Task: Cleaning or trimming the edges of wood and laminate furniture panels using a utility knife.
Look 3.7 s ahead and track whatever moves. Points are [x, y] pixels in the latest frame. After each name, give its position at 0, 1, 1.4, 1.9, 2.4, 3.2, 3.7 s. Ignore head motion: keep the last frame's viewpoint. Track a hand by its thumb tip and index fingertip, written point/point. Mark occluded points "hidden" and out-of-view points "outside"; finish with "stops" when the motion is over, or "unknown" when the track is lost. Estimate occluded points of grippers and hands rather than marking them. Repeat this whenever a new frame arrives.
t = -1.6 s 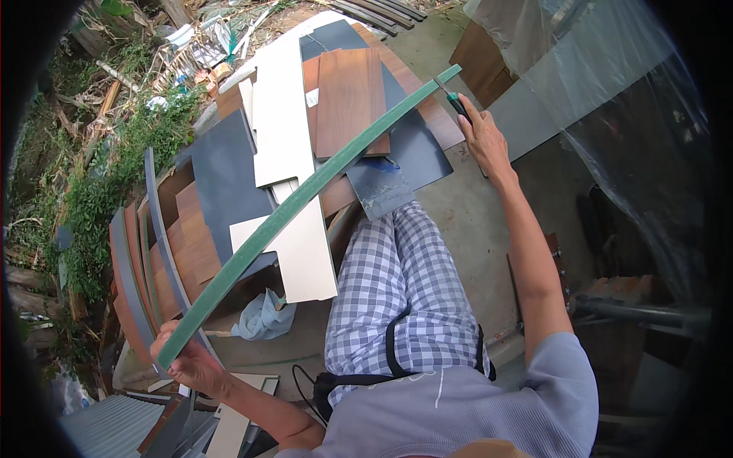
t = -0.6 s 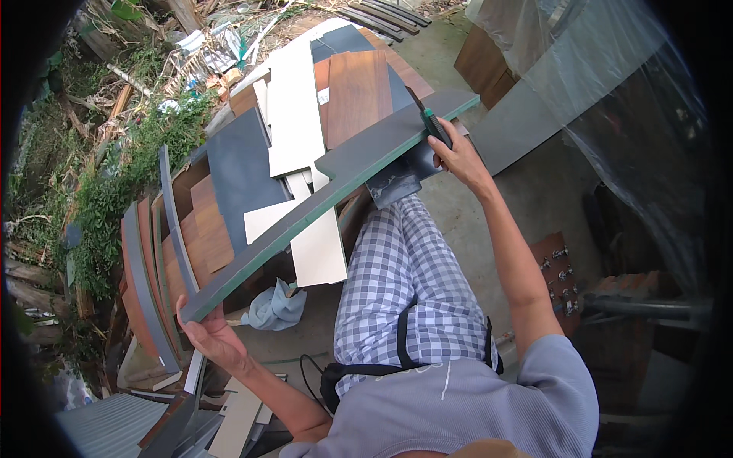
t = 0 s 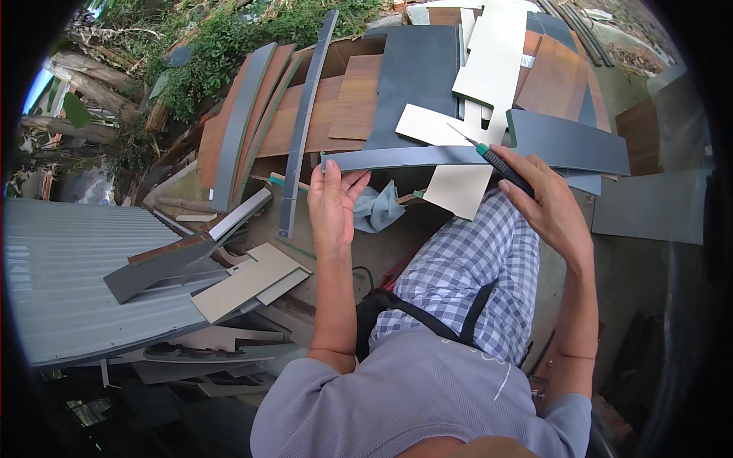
green and black utility knife: [495, 161] [447, 133] [448, 131] [516, 148] [552, 153] [585, 81] [640, 91]
L-shaped gray laminate panel: [498, 153] [509, 156] [514, 162] [501, 159] [516, 152] [539, 154] [551, 99]
left hand: [329, 161]/[341, 157] [331, 166]/[341, 162] [315, 165]/[325, 160] [298, 170]/[309, 159] [267, 156]/[283, 140] [253, 146]/[270, 116] [149, 179]/[197, 51]
right hand: [511, 181]/[507, 148] [468, 129]/[486, 140] [478, 130]/[488, 125] [537, 151]/[549, 145] [590, 174]/[571, 141] [578, 113]/[572, 92] [599, 74]/[612, 50]

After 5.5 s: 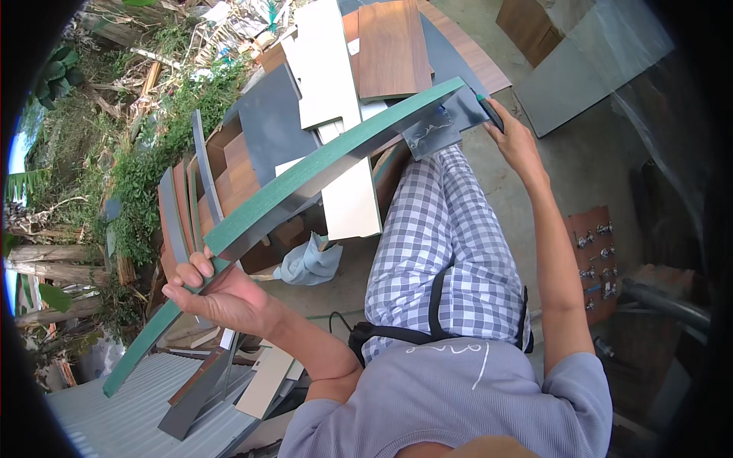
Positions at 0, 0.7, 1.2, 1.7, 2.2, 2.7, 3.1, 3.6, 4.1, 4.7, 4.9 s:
green and black utility knife: [488, 110] [468, 144] [488, 158] [400, 184] [391, 104] [452, 106] [515, 162] [500, 176] [494, 178] [481, 175] [472, 171]
L-shaped gray laminate panel: [269, 218] [268, 216] [273, 218] [319, 251] [350, 186] [332, 162] [341, 156] [332, 106] [335, 99] [332, 89] [332, 89]
left hand: [164, 293]/[187, 291] [167, 284]/[192, 285] [187, 280]/[203, 279] [261, 308]/[278, 308] [310, 258]/[340, 238] [310, 266]/[342, 249] [349, 303]/[340, 298] [362, 249]/[330, 243] [386, 263]/[365, 257] [240, 276]/[232, 280] [226, 306]/[232, 309]
right hand: [486, 124]/[490, 99] [461, 145]/[460, 126] [478, 157]/[469, 149] [389, 196]/[379, 186] [377, 108]/[373, 103] [441, 107]/[435, 98] [508, 160]/[502, 148] [493, 177]/[487, 163] [486, 179]/[479, 165] [473, 177]/[466, 161] [466, 176]/[460, 160]

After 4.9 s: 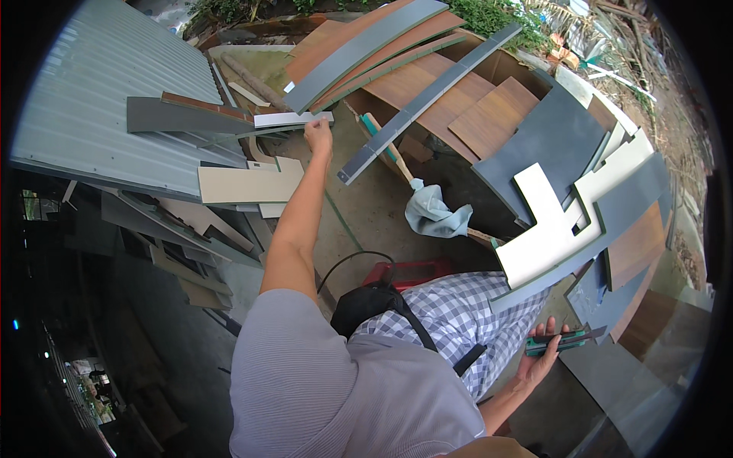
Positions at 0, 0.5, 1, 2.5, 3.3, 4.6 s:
green and black utility knife: [561, 340] [558, 323] [555, 338] [614, 391] hidden [615, 352]
rectangular gray laminate panel: [357, 48] [363, 47] [355, 31] [612, 154] [587, 148] [564, 169]
left hand: [329, 115]/[325, 121] [299, 96]/[311, 108] [272, 72]/[283, 76] unknown
right hand: [559, 339]/[565, 325] [556, 320]/[561, 307] [552, 334]/[556, 323] [608, 389]/[623, 382] unknown

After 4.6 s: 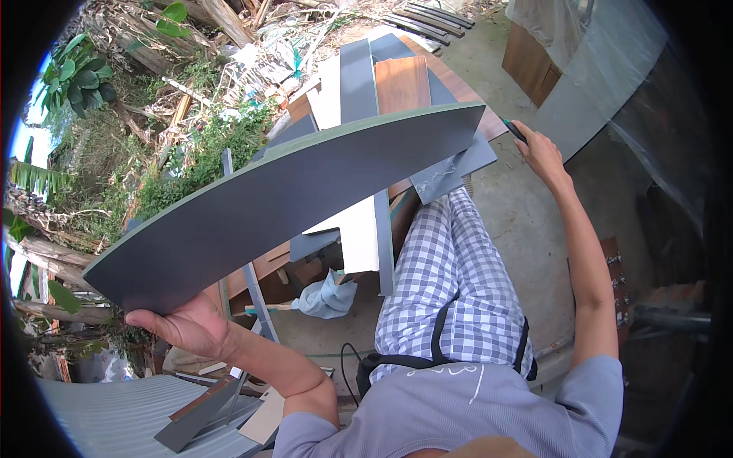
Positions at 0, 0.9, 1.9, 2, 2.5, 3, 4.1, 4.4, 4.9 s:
green and black utility knife: [514, 131] [490, 136] [426, 108] [436, 102] [474, 80] [485, 116] [449, 150] [440, 109] [440, 93]
rectangular gray laminate panel: [298, 195] [357, 54] [305, 119] [304, 119] [315, 146] [324, 154] [393, 192] [405, 183] [439, 146]
left hand: [128, 324]/[119, 280] [156, 39]/[156, 1] [141, 211]/[140, 179] [141, 222]/[141, 191] [165, 245]/[171, 223] [182, 249]/[189, 234] [287, 281]/[292, 276] [322, 294]/[332, 293] [410, 262]/[432, 257]
right hand: [515, 142]/[512, 120] [479, 145]/[489, 121] [436, 136]/[433, 90] [442, 126]/[439, 88] [478, 90]/[479, 75] [484, 101]/[475, 109] [441, 151]/[437, 143] [429, 111]/[428, 110] [430, 94]/[431, 91]

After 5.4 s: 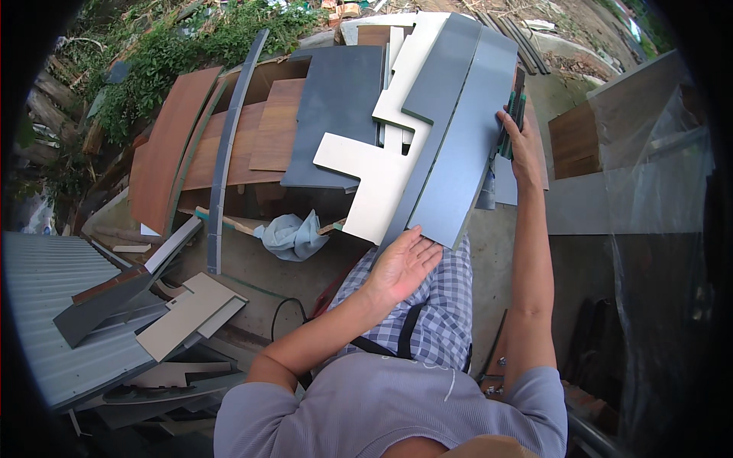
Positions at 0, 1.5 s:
green and black utility knife: [514, 112] [553, 204]
rectangular gray laminate panel: [472, 137] [506, 121]
left hand: [416, 226]/[431, 231] [174, 231]/[179, 233]
right hand: [504, 114]/[502, 109] [552, 196]/[547, 185]

